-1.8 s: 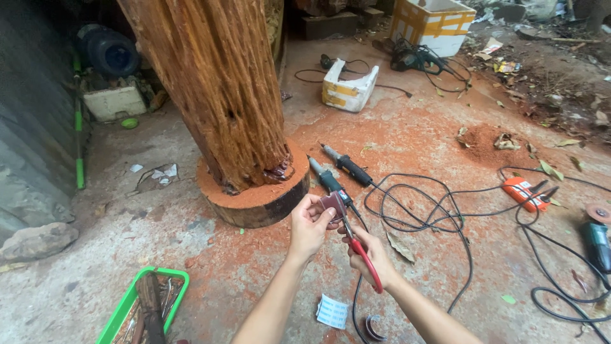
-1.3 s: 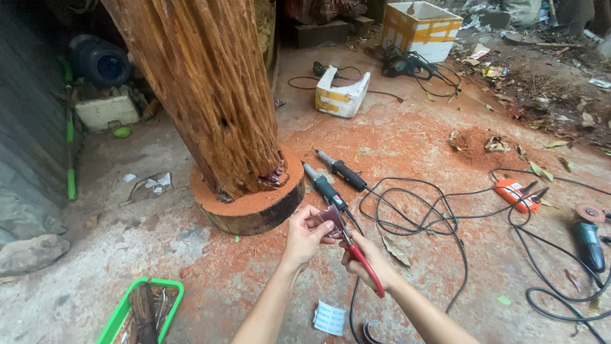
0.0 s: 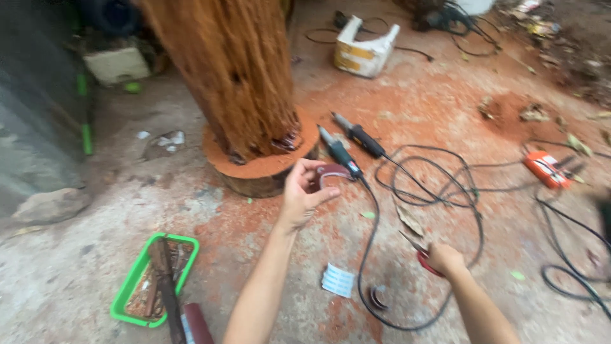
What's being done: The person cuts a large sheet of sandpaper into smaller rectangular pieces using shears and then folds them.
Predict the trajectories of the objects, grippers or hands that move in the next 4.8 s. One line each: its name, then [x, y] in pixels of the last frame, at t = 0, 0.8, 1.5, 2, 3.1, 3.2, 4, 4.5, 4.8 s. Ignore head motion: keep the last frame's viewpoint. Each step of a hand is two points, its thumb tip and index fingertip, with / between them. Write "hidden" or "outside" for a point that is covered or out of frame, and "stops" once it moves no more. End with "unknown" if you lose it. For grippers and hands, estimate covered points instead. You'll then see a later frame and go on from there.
red-handled shears: [424, 254] [417, 251] [398, 274] [413, 242] stops
small folded maroon sandpaper piece: [331, 174] [310, 227] stops
maroon sandpaper strip: [379, 297] [379, 297] [377, 202] [367, 180] [373, 168] [376, 163] [367, 167] [365, 166] [359, 170]
left hand: [340, 191]/[324, 163] [333, 262]/[326, 247] [379, 200]/[379, 204] [369, 176]/[375, 170] [363, 178]/[361, 162] [359, 171]/[356, 153] [352, 164]/[345, 144] [349, 162]/[346, 146] [345, 162]/[341, 148]
right hand: [413, 255]/[428, 254] [415, 250]/[425, 252] [399, 276]/[399, 263] [376, 163]/[367, 155] [399, 158]/[399, 153] [401, 154]/[401, 150] [389, 167]/[393, 161] [378, 174]/[383, 157] [382, 174]/[381, 159]

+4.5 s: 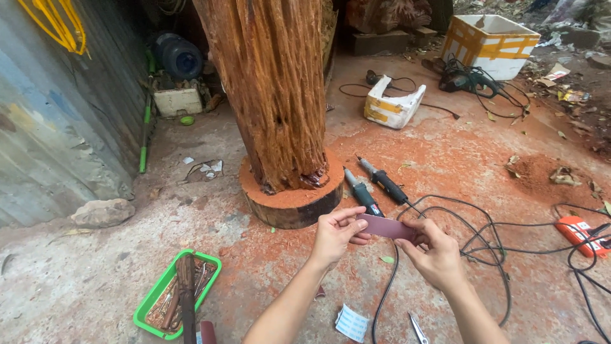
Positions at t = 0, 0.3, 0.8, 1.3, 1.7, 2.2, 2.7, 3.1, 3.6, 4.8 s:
red-handled shears: [418, 330] [418, 330] [418, 330] [418, 330] [418, 330] [418, 330] outside outside outside [412, 219]
maroon sandpaper strip: [387, 227] [381, 230] [383, 257] [386, 235] [385, 233] [374, 226] [375, 220] [357, 214] [347, 211] [355, 209]
left hand: [368, 225]/[366, 207] [364, 225]/[360, 209] [378, 251]/[380, 246] [376, 233]/[377, 228] [373, 231]/[368, 217] [368, 227]/[371, 221] [368, 221]/[373, 220] [352, 213]/[357, 209] [342, 209]/[347, 209] [360, 210]/[357, 197]
right hand: [399, 242]/[405, 224] [403, 242]/[403, 225] [390, 247]/[385, 241] [388, 249]/[382, 234] [387, 240]/[381, 237] [405, 268]/[408, 256] outside outside outside [398, 244]/[394, 225]

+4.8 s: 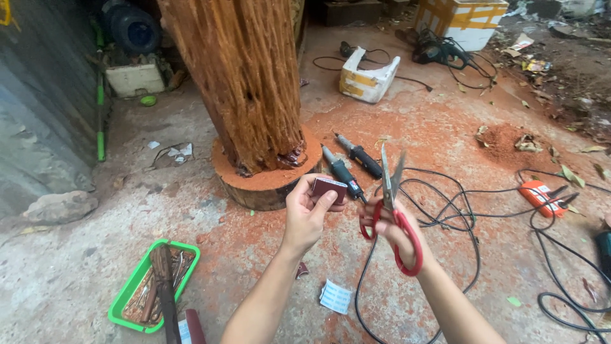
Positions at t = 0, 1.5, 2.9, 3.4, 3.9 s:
red-handled shears: [391, 212] [369, 236] stops
maroon sandpaper strip: [330, 190] [333, 198] [335, 204] [340, 207] [341, 206]
left hand: [336, 191]/[332, 178] [343, 200]/[344, 194] [347, 203]/[347, 194] [340, 204]/[343, 203] [341, 201]/[346, 201]
right hand: [375, 223]/[371, 204] [362, 254]/[344, 225] [366, 259]/[344, 226] [361, 250]/[346, 228] [368, 257]/[354, 239]

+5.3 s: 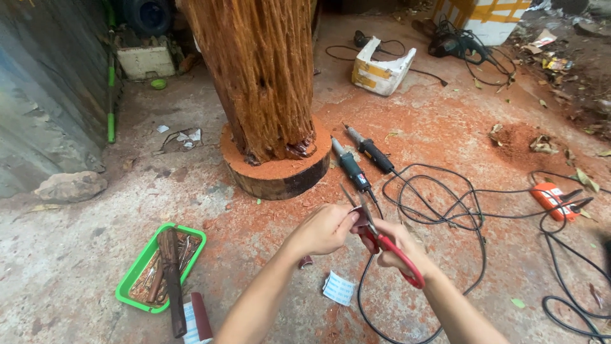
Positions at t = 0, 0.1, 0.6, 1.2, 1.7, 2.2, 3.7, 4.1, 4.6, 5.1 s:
red-handled shears: [378, 239] [378, 238] [376, 235] [378, 232] [378, 234] [390, 216] [364, 235] [364, 235] [366, 236] [368, 230]
maroon sandpaper strip: [359, 218] [358, 216] [354, 215] [355, 217] [361, 222] [362, 217] [350, 187] [351, 190] [353, 191] [356, 186]
left hand: [354, 218]/[349, 235] [356, 215]/[354, 231] [352, 193]/[368, 221] [352, 202]/[356, 229] [355, 201]/[369, 234] [355, 197]/[365, 225] [347, 190]/[343, 189] [347, 190]/[344, 192] [350, 190]/[346, 191] [352, 185]/[349, 187]
right hand: [381, 261]/[356, 236] [380, 261]/[353, 233] [374, 249]/[362, 203] [373, 240]/[369, 199] [373, 244]/[368, 195] [374, 224]/[376, 195] [346, 243]/[345, 212] [350, 252]/[344, 216] [357, 249]/[349, 218] [361, 241]/[353, 219]

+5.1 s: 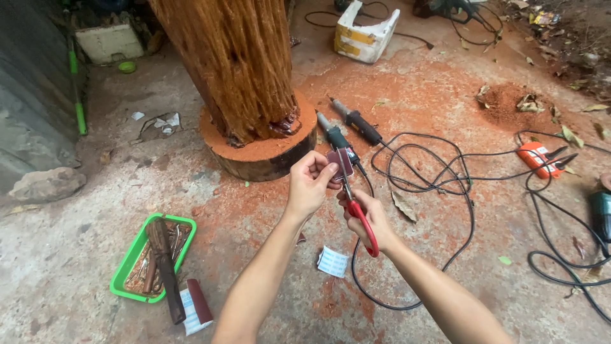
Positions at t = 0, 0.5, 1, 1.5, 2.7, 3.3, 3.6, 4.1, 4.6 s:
maroon sandpaper strip: [340, 163] [342, 168] [336, 178] [334, 171] [330, 178] [309, 176] [341, 194] [320, 174] [326, 177]
left hand: [335, 163]/[332, 165] [339, 170]/[336, 173] [330, 178]/[327, 180] [327, 170]/[327, 171] [325, 175]/[324, 176] [314, 173]/[309, 176] [347, 189]/[338, 192] [318, 173]/[313, 167] [325, 177]/[320, 169]
right hand: [348, 219]/[339, 198] [347, 218]/[339, 200] [346, 220]/[339, 209] [351, 226]/[338, 200] [355, 226]/[341, 202] [349, 206]/[354, 183] [351, 201]/[357, 177] [351, 222]/[349, 191] [343, 224]/[338, 192]

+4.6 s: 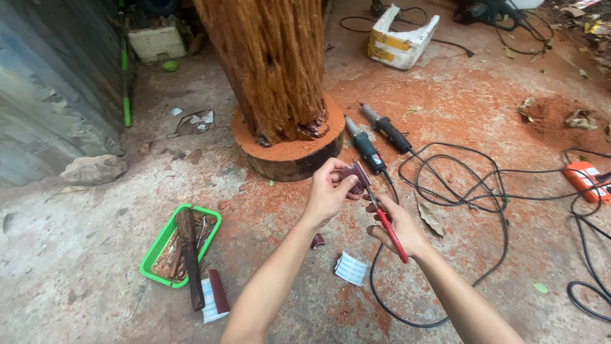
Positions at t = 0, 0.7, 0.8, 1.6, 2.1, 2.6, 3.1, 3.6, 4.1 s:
red-handled shears: [381, 215] [367, 194] [378, 196] [432, 290] [443, 298] [457, 294] stops
maroon sandpaper strip: [354, 178] [341, 185] [348, 191] [354, 221] [334, 203] [359, 246] [329, 266] [302, 285] [302, 285]
sandpaper piece with blue-white printed backing: [350, 269] [350, 269] [350, 269] [350, 269] [350, 269] [350, 269] [350, 269] [366, 287] [370, 280]
left hand: [354, 177]/[349, 169] [344, 184]/[341, 179] [353, 189]/[350, 185] [365, 221]/[352, 209] [349, 212]/[332, 195] [369, 259]/[359, 238] [336, 273]/[331, 260] [353, 280]/[355, 277] [361, 271]/[364, 269]
right hand: [369, 226]/[365, 194] [366, 185]/[360, 187] [373, 188]/[369, 191] [425, 296]/[434, 289] [437, 312]/[454, 301] [365, 242]/[362, 245] [382, 285]/[388, 292] [384, 290]/[383, 291] [384, 283]/[384, 285]

